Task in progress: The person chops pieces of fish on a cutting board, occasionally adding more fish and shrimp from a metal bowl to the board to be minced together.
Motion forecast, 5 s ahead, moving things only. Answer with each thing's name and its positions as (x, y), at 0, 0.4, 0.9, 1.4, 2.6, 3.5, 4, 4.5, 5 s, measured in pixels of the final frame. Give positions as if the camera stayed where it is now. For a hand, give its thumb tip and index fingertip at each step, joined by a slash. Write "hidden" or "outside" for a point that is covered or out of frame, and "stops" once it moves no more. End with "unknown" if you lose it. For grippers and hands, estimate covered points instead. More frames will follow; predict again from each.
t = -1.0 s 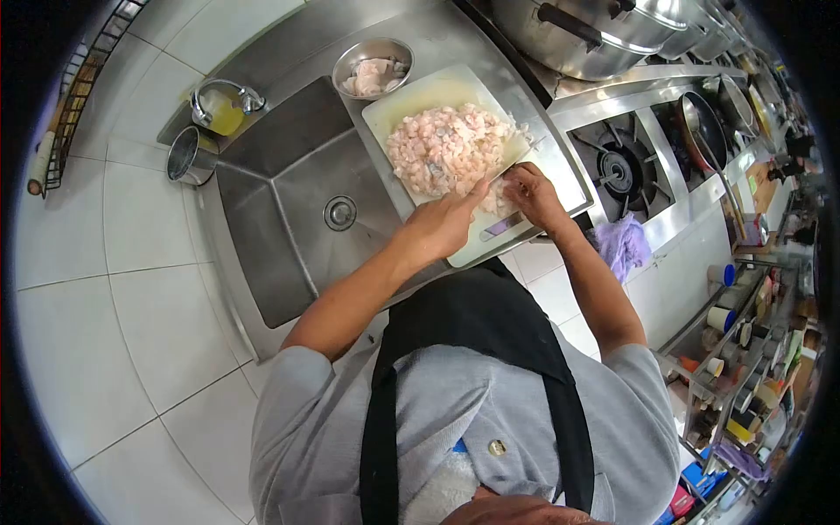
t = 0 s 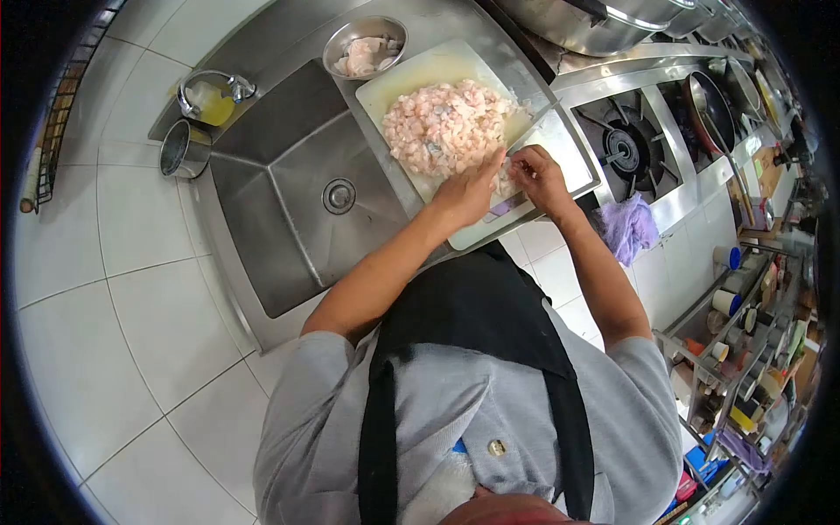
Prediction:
knife with yellow handle: (512, 146) (508, 151) (512, 154) (493, 153) (422, 147) (473, 160) (495, 142) (489, 151) (494, 163)
left hand: (489, 190)/(497, 152) (488, 189)/(498, 150) (484, 201)/(493, 163) (466, 200)/(475, 156) (423, 205)/(403, 169) (440, 214)/(448, 173) (468, 187)/(473, 145) (466, 194)/(471, 149) (460, 218)/(472, 174)
right hand: (514, 171)/(514, 162) (511, 171)/(510, 163) (516, 175)/(513, 168) (505, 171)/(504, 161) (475, 180)/(477, 137) (482, 179)/(485, 154) (485, 180)/(486, 158) (505, 173)/(504, 153) (509, 182)/(506, 168)

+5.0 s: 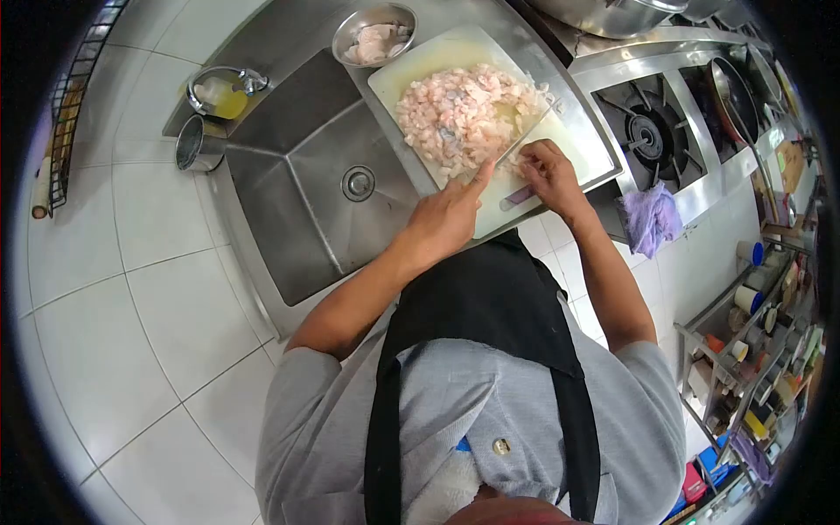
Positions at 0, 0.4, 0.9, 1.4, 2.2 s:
knife with yellow handle: (509, 150) (518, 151) (495, 114) (479, 140) (492, 145)
left hand: (475, 207)/(487, 161) (488, 200)/(499, 157) (479, 164)/(476, 117) (471, 197)/(457, 146) (468, 182)/(472, 144)
right hand: (526, 168)/(523, 154) (531, 166)/(526, 156) (544, 143)/(542, 130) (521, 144)/(518, 136) (561, 104)/(558, 95)

